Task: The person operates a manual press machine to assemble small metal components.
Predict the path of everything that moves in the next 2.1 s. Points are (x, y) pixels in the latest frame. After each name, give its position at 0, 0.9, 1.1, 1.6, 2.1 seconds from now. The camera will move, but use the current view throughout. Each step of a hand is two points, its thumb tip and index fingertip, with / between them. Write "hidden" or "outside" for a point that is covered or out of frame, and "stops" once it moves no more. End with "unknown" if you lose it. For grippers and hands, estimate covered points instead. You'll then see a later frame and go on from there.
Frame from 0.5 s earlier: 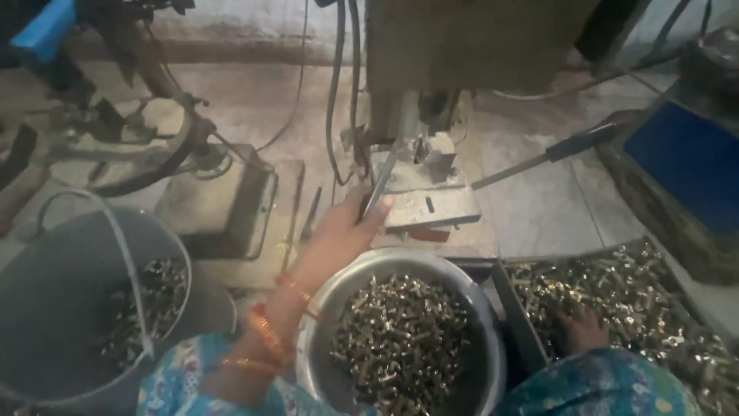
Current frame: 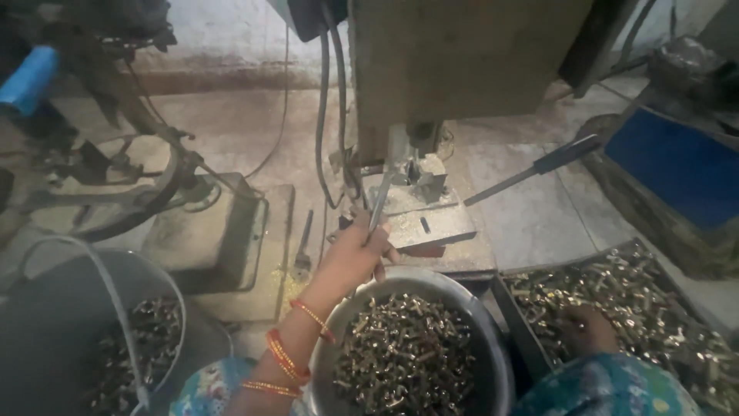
handful of small brass components: hidden (575, 308) (577, 260) (446, 222) (446, 231)
right hand: (553, 326)/(546, 312) (568, 311)/(567, 305) (572, 258)/(563, 254) (465, 239)/(441, 216) (446, 232)/(445, 221)

